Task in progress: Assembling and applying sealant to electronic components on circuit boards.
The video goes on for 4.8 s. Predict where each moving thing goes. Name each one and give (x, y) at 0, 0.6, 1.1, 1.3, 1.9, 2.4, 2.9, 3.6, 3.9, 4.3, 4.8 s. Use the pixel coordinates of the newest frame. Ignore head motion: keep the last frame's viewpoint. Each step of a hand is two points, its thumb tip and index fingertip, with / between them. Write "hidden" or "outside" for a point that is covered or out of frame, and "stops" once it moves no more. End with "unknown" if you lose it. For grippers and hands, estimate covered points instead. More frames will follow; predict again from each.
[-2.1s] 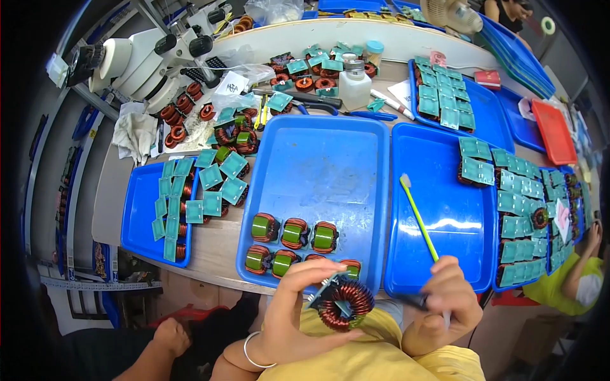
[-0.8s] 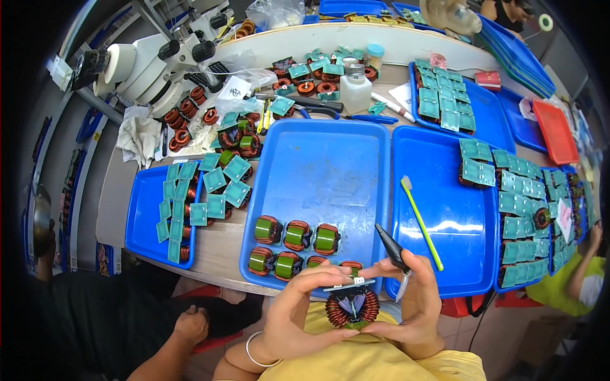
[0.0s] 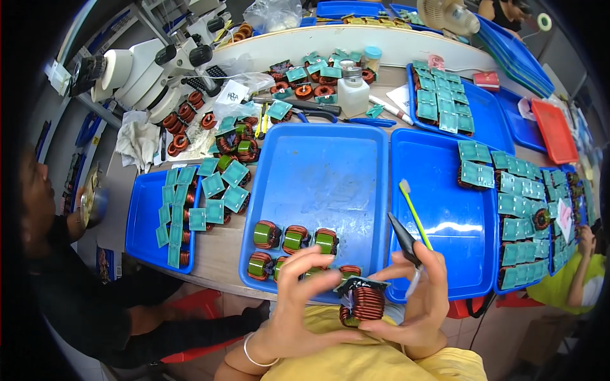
black cone-shaped sealant bag: (406, 241) (440, 197) (440, 208) (434, 209) (400, 235) (395, 255) (407, 258) (409, 270) (411, 281) (388, 317) (381, 315)
copper coil inductor on green board: (362, 302) (359, 237) (356, 242) stops
copper coil inductor on green board: (198, 219) (198, 219) (198, 219) (198, 219) (206, 252) (349, 315) (360, 312) (361, 319) (362, 321) (357, 319) (354, 317)
left hand: (359, 330)/(349, 285) (361, 258)/(365, 222) (295, 222)/(282, 186) (216, 230)/(200, 200) (217, 269)/(202, 232) (326, 316)/(353, 276) (356, 339)/(353, 285) (357, 349)/(346, 285) (354, 354)/(355, 288) (356, 345)/(357, 290) (351, 341)/(354, 295)
right hand: (355, 324)/(413, 244) (407, 250)/(445, 194) (428, 251)/(451, 204) (423, 252)/(444, 204) (392, 276)/(410, 225) (356, 340)/(405, 255) (361, 334)/(414, 261) (351, 347)/(410, 280) (360, 351)/(419, 287) (383, 327)/(397, 316) (384, 323)/(394, 315)

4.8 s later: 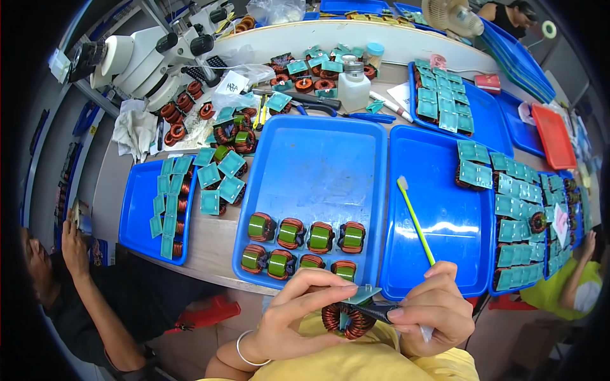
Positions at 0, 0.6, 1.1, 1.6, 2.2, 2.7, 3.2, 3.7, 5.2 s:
black cone-shaped sealant bag: (377, 311) (375, 309) (373, 307) (373, 306) (417, 301) (392, 265) (382, 258) (390, 257) (439, 258)
copper coil inductor on green board: (349, 313) (342, 305) (339, 302) (337, 302) (329, 298) (334, 305) (337, 308) (340, 310) (379, 307)
left hand: (345, 338)/(349, 291) (341, 327)/(345, 287) (340, 326)/(344, 284) (340, 326)/(343, 286) (337, 334)/(324, 270) (344, 333)/(338, 275) (343, 338)/(326, 281) (345, 344)/(330, 283) (363, 332)/(362, 270)

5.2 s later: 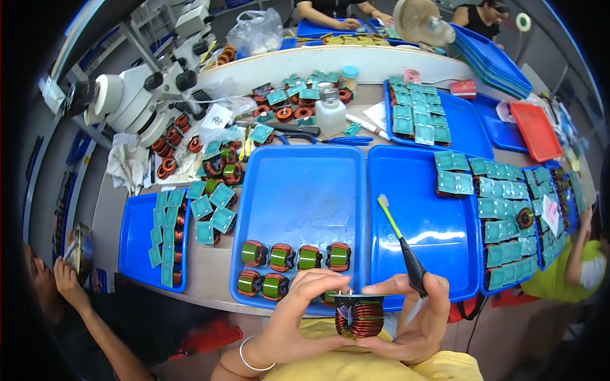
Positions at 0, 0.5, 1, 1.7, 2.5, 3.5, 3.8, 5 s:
black cone-shaped sealant bag: (414, 268) (456, 258) (470, 246) (436, 215) (392, 209) (367, 229) (330, 248) (367, 244)
copper coil inductor on green board: (358, 315) (416, 307) (454, 275) (411, 279) (262, 220) (258, 224) stops
copper coil inductor on green board: (206, 232) (206, 232) (206, 232) (206, 232) (206, 232) (209, 253) (298, 296) (319, 298)
left hand: (353, 341)/(344, 284) (397, 343)/(394, 283) (431, 309)/(427, 258) (392, 311)/(399, 287) (262, 237)/(265, 208) (210, 257)/(199, 236) (294, 296)/(296, 275) (338, 336)/(315, 276)
right hand: (345, 345)/(426, 272) (384, 338)/(473, 261) (428, 308)/(479, 246) (399, 304)/(444, 217) (371, 266)/(401, 207) (354, 287)/(377, 224) (312, 323)/(333, 252) (335, 325)/(372, 241)

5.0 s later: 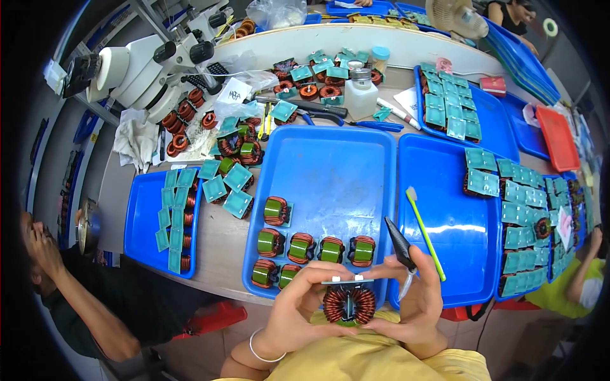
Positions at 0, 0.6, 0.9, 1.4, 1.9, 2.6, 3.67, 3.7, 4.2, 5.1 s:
black cone-shaped sealant bag: (401, 246) (417, 249) (416, 247) (420, 256) (381, 298) (375, 295) (377, 289) (378, 289) (377, 291) (392, 244)
copper coil inductor on green board: (348, 302) (357, 298) (358, 300) (361, 301) (348, 291) stops
left hand: (362, 341)/(343, 277) (360, 336)/(346, 267) (356, 342)/(344, 266) (358, 343)/(348, 271) (359, 318)/(346, 263) (359, 311)/(346, 268) (359, 314)/(346, 268) (359, 314)/(346, 268) (359, 317)/(343, 269) (353, 324)/(336, 249)
right hand: (358, 327)/(410, 245) (357, 328)/(430, 251) (354, 328)/(427, 247) (348, 332)/(429, 253) (378, 312)/(389, 298) (377, 306)/(385, 299) (377, 300)/(386, 286) (378, 300)/(387, 286) (377, 301)/(386, 287) (361, 321)/(398, 244)

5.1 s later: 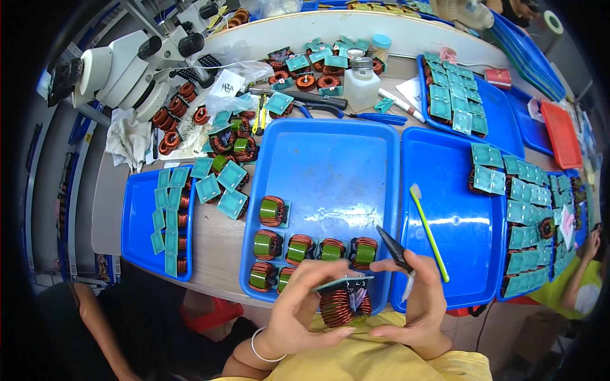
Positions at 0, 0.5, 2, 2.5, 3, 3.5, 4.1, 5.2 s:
black cone-shaped sealant bag: (396, 251) (403, 259) (410, 257) (419, 282) (408, 240) (436, 194) (432, 197) (360, 243)
copper coil inductor on green board: (345, 300) (358, 309) (360, 317) (367, 318) (364, 300) (322, 224) (301, 214) (301, 217)
copper coil inductor on green board: (233, 204) (233, 204) (233, 204) (233, 204) (233, 204) (233, 204) (233, 204) (323, 290)
left hand: (354, 334)/(336, 258) (355, 335)/(346, 284) (364, 355)/(352, 285) (354, 345)/(355, 287) (363, 331)/(353, 280) (325, 253)/(322, 207) (298, 232)/(299, 197) (311, 276)/(313, 255)
right hand: (363, 329)/(402, 252) (364, 333)/(406, 263) (363, 342)/(415, 261) (357, 344)/(427, 286) (357, 327)/(419, 242) (383, 279)/(442, 195) (406, 259)/(441, 198) (337, 315)/(364, 250)

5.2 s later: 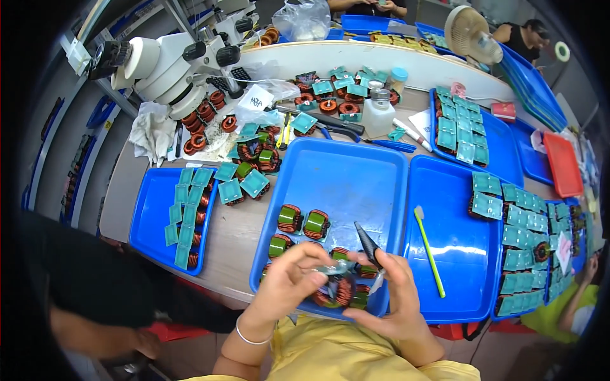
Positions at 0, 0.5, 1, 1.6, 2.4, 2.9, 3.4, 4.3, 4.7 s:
black cone-shaped sealant bag: (370, 247) (408, 251) (411, 255) (388, 319) (379, 315) stops
copper coil inductor on green board: (334, 287) (364, 299) (363, 303) (361, 299) (347, 304) stops
left hand: (324, 274)/(326, 258) (360, 325)/(357, 277) (365, 331)/(359, 278) (366, 326)/(355, 279) (364, 324)/(346, 279) (365, 324)/(347, 279) (365, 325)/(349, 278) (363, 327)/(348, 279) (365, 330)/(343, 281)
right hand: (342, 313)/(373, 251) (366, 325)/(416, 249) (369, 325)/(416, 255) (384, 330)/(396, 321) (378, 327)/(384, 319) stops

